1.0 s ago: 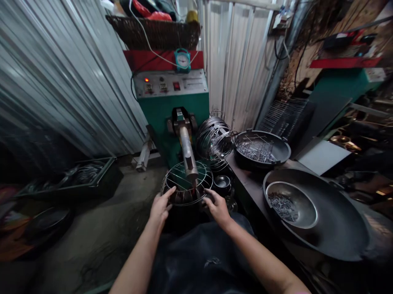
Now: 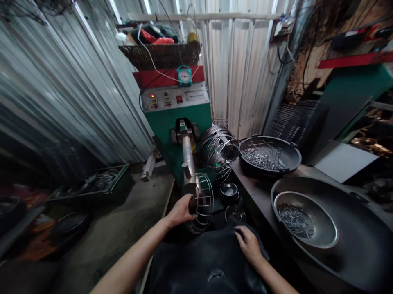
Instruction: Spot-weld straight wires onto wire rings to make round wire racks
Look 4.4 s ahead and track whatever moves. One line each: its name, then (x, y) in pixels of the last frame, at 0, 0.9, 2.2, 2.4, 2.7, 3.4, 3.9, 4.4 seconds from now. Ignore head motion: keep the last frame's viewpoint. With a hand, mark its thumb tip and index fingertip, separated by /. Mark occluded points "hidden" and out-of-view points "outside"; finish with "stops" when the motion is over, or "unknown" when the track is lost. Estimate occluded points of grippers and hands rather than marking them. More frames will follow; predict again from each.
round wire rack with side rings: (200, 203) (198, 210) (200, 213) (202, 213) (202, 217) (194, 211) (197, 214) (200, 214)
left hand: (195, 213)/(193, 201) (204, 222)/(196, 214) (202, 226)/(198, 218) (203, 226)/(198, 218) (203, 228)/(197, 218) (201, 221)/(194, 212) (204, 220)/(195, 212) (203, 217)/(195, 210)
right hand: (236, 232)/(233, 230) (211, 216)/(211, 218) (213, 221)/(212, 222) (212, 218)/(212, 220) (212, 226)/(212, 227) (205, 209)/(206, 211) (204, 204)/(205, 206) (212, 220)/(212, 218)

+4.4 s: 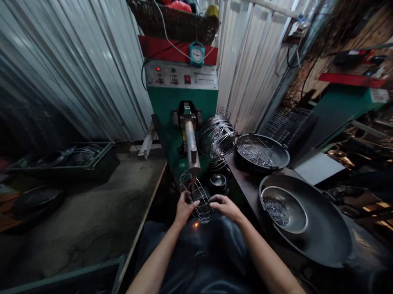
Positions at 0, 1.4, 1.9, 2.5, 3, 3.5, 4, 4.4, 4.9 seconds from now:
left hand: (199, 200)/(191, 193) (190, 190)/(190, 192) (189, 187)/(187, 192) (188, 201)/(183, 188) (193, 198)/(186, 186) (193, 196)/(186, 184) (193, 197)/(185, 184) (190, 192)/(182, 181) (195, 201)/(185, 186)
right hand: (208, 202)/(208, 201) (206, 199)/(205, 200) (204, 196)/(205, 197) (209, 206)/(208, 205) (205, 193)/(204, 194) (204, 194)/(204, 195) (207, 201)/(206, 202) (201, 188)/(199, 188) (204, 197)/(204, 199)

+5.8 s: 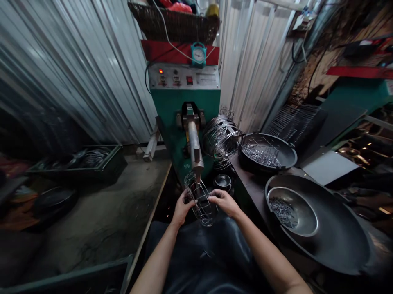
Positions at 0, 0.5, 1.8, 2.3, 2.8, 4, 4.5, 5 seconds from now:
left hand: (196, 200)/(190, 189) (195, 198)/(190, 189) (193, 193)/(194, 195) (191, 192)/(194, 195) unknown
right hand: (208, 200)/(208, 200) (207, 200)/(207, 201) (206, 194)/(207, 195) (203, 191)/(206, 192) (209, 198)/(211, 200) (218, 208)/(217, 208) (221, 211)/(220, 211) (221, 212)/(221, 211)

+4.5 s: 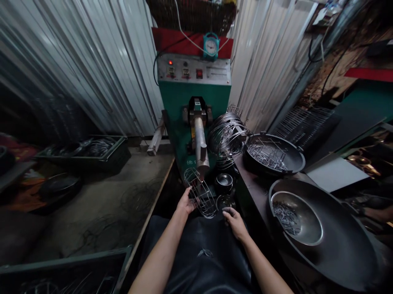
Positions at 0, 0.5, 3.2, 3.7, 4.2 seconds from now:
round wire rack with short legs: hidden hidden outside outside (177, 244)
left hand: (192, 187)/(195, 191) (193, 188)/(196, 192) outside outside outside/(179, 271)

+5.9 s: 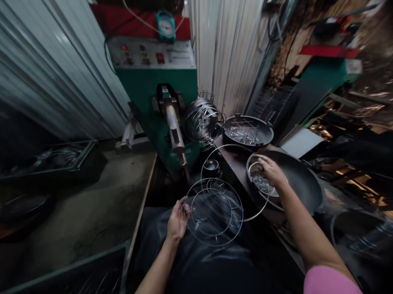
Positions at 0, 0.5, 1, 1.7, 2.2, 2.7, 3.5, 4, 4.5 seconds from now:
round wire rack with short legs: (214, 212) (212, 214) (215, 210) (191, 224) (186, 212) (192, 212) (192, 184) (189, 175) (187, 175)
large wire ring: (235, 183) (214, 212) (216, 207) (190, 209) (184, 198) (191, 202) (191, 178) (189, 170) (186, 170)
left hand: (180, 202)/(187, 199) (179, 203)/(186, 205) (189, 196)/(190, 196) (178, 219)/(180, 207) (171, 200)/(174, 188) (190, 215)/(181, 195) (183, 183)/(179, 177) (180, 174)/(177, 170) (179, 172)/(176, 168)
right hand: (257, 159)/(252, 157) (218, 180)/(215, 180) (208, 232)/(203, 221) (202, 200)/(204, 202) (195, 190)/(199, 192) (199, 194)/(200, 196) (195, 173)/(200, 176) (192, 165)/(196, 168) (190, 163)/(195, 166)

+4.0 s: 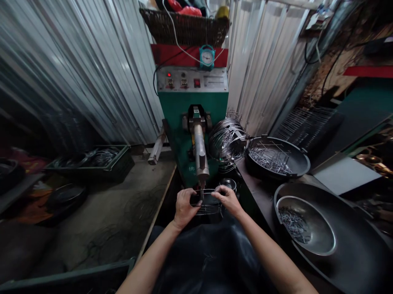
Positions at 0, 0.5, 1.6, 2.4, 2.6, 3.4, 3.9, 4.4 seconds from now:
left hand: (198, 199)/(196, 195) (197, 196)/(195, 192) (211, 217)/(206, 205) (217, 216)/(208, 209) (214, 217)/(206, 208) (206, 207)/(200, 202) (204, 203)/(199, 201) (193, 195)/(193, 197)
right hand: (213, 193)/(217, 196) (211, 189)/(215, 192) (229, 195)/(228, 196) (227, 213)/(226, 213) (223, 212)/(224, 215) (215, 203)/(218, 209) (218, 207)/(218, 205) (213, 198)/(211, 200)

